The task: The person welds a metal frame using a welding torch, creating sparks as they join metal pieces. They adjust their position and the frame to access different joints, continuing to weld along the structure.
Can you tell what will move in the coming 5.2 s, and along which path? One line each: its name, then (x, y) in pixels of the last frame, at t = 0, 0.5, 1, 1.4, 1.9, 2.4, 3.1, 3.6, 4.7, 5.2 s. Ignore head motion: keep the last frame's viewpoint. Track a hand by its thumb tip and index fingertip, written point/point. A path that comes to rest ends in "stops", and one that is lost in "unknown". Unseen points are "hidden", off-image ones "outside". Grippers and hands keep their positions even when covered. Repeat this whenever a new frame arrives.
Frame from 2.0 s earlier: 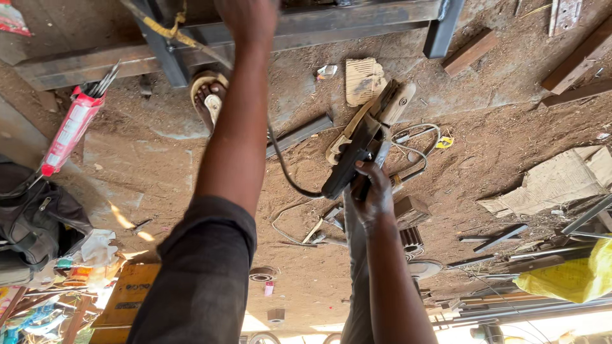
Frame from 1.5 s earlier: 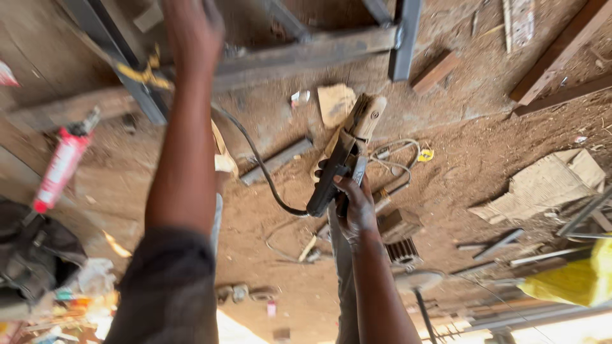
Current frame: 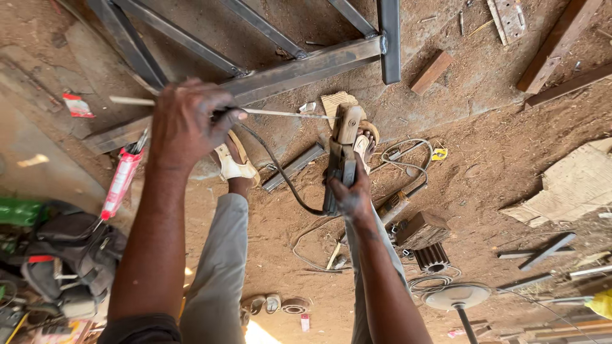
welding electrode holder with cable: (342, 155) (347, 163) (385, 118) (375, 117) (381, 128) (383, 137) (377, 135) (373, 137) (371, 132) (372, 131)
thin welding rod: (228, 109) (229, 124) outside (366, 13) (376, 37) (384, 55) (381, 61) (380, 56) stops
left hand: (245, 112)/(229, 106) (236, 141)/(224, 117) (331, 160)/(326, 131) (344, 136)/(344, 122) (347, 149)/(350, 127) (347, 158)/(351, 133) (345, 154)/(346, 139) (342, 152)/(342, 142) (340, 148)/(341, 136) (340, 148)/(340, 136)
right hand: (331, 178)/(341, 151) (345, 182)/(342, 167) (340, 136)/(379, 107) (339, 129)/(374, 108) (345, 137)/(379, 115) (348, 144)/(382, 123) (345, 146)/(379, 128) (342, 146)/(377, 128) (340, 141)/(371, 130) (340, 139)/(372, 128)

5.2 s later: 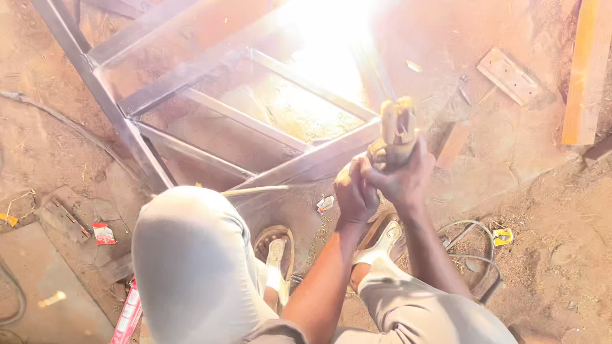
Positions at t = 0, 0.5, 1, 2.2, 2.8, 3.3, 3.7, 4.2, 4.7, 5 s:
welding electrode holder with cable: (396, 140) (393, 132) (391, 129) (392, 128) (389, 125) (388, 124) (389, 126) (393, 130) stops
thin welding rod: (368, 59) (361, 48) (358, 43) (363, 44) (364, 47) (360, 40) (359, 39) (368, 42) (360, 42) (363, 43)
left hand: (366, 167)/(367, 163) (365, 163)/(362, 149) (362, 161)/(361, 147) (362, 160)/(359, 145) (360, 158)/(357, 142) (361, 157)/(358, 144) (360, 158)/(356, 143) (361, 159)/(359, 147) (363, 162)/(361, 152) (363, 164)/(363, 155)
right hand: (364, 158)/(395, 136) (360, 150)/(391, 127) (360, 149)/(390, 124) (358, 144)/(389, 119) (359, 146)/(389, 120) (356, 143)/(386, 121) (356, 144)/(387, 121) (357, 147)/(390, 122) (359, 151)/(390, 126) (360, 151)/(389, 127)

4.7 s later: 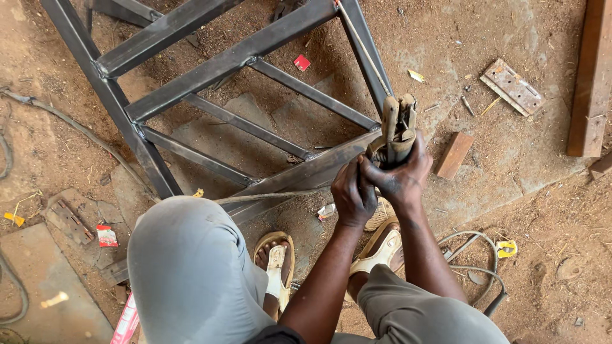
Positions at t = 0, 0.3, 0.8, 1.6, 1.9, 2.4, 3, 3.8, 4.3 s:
welding electrode holder with cable: (397, 137) (399, 136) (430, 136) (405, 138) (404, 134) (406, 138) (405, 137) stops
thin welding rod: (364, 49) (367, 50) (403, 57) (376, 52) (372, 52) (379, 53) (377, 52) (376, 50) (371, 51)
left hand: (366, 167)/(365, 157) (367, 168)/(367, 160) (382, 172)/(386, 154) (370, 166)/(373, 155) stops
right hand: (363, 156)/(394, 131) (364, 156)/(393, 133) (392, 148)/(416, 133) (371, 156)/(401, 131) (366, 155)/(397, 127) (369, 154)/(396, 128) (367, 155)/(399, 128) (368, 155)/(402, 125) (366, 154)/(394, 128)

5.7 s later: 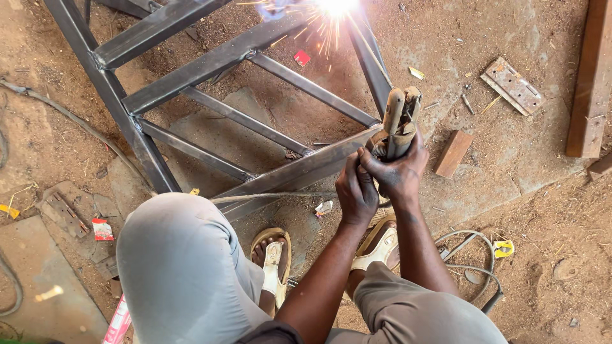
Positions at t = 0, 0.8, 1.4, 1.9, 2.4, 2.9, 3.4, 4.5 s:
left hand: (363, 160)/(366, 156) (362, 160)/(365, 150) (359, 157)/(362, 148) (359, 155)/(362, 145) stops

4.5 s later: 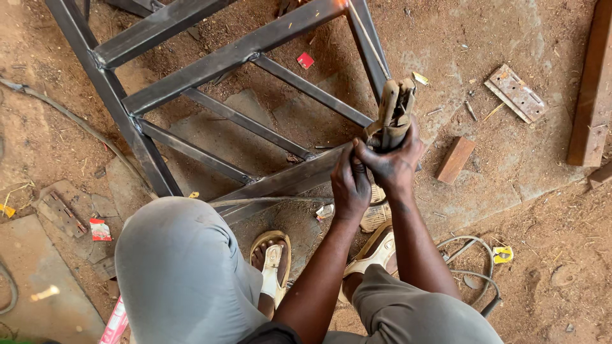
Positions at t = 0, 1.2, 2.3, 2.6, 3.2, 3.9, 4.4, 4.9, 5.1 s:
welding electrode holder with cable: (393, 122) (394, 119) (410, 111) (340, 98) (214, 187) (233, 156) (247, 131) (261, 108) (331, 82)
thin welding rod: (370, 41) (375, 37) (393, 30) (293, 43) hidden hidden hidden hidden hidden
left hand: (357, 153)/(361, 141) (356, 150)/(360, 138) (360, 148)/(362, 135) (317, 153)/(321, 137) (227, 219)/(229, 197) (200, 208)/(203, 194) (224, 198)/(232, 179) (259, 153)/(264, 142) (237, 181)/(248, 167)
right hand: (358, 139)/(391, 112) (358, 135)/(391, 112) (369, 141)/(411, 109) (332, 142)/(344, 95) (220, 208)/(204, 182) (233, 155)/(232, 106) (244, 158)/(240, 96) (270, 116)/(268, 54) (293, 73)/(296, 43)

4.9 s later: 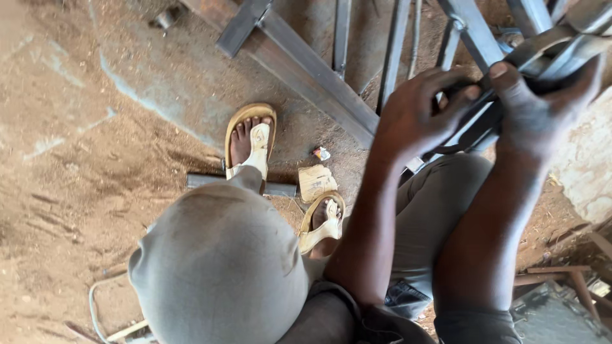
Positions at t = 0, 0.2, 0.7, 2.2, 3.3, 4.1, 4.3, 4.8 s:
welding electrode holder with cable: (526, 72) (564, 143) (593, 105) (475, 108) (426, 122) (421, 121) stops
thin welding rod: hidden hidden hidden (466, 29) (414, 37) (409, 38) (412, 45) (417, 44)
left hand: (475, 94)/(466, 84) (415, 71)/(430, 75) (428, 98)/(434, 88) (422, 157)/(423, 131) (427, 162)/(420, 137) (424, 156)/(418, 135) stops
right hand: (510, 85)/(579, 52) (585, 105)/(596, 86) (596, 99)/outside (440, 119)/(459, 100) (415, 137)/(439, 114) stops

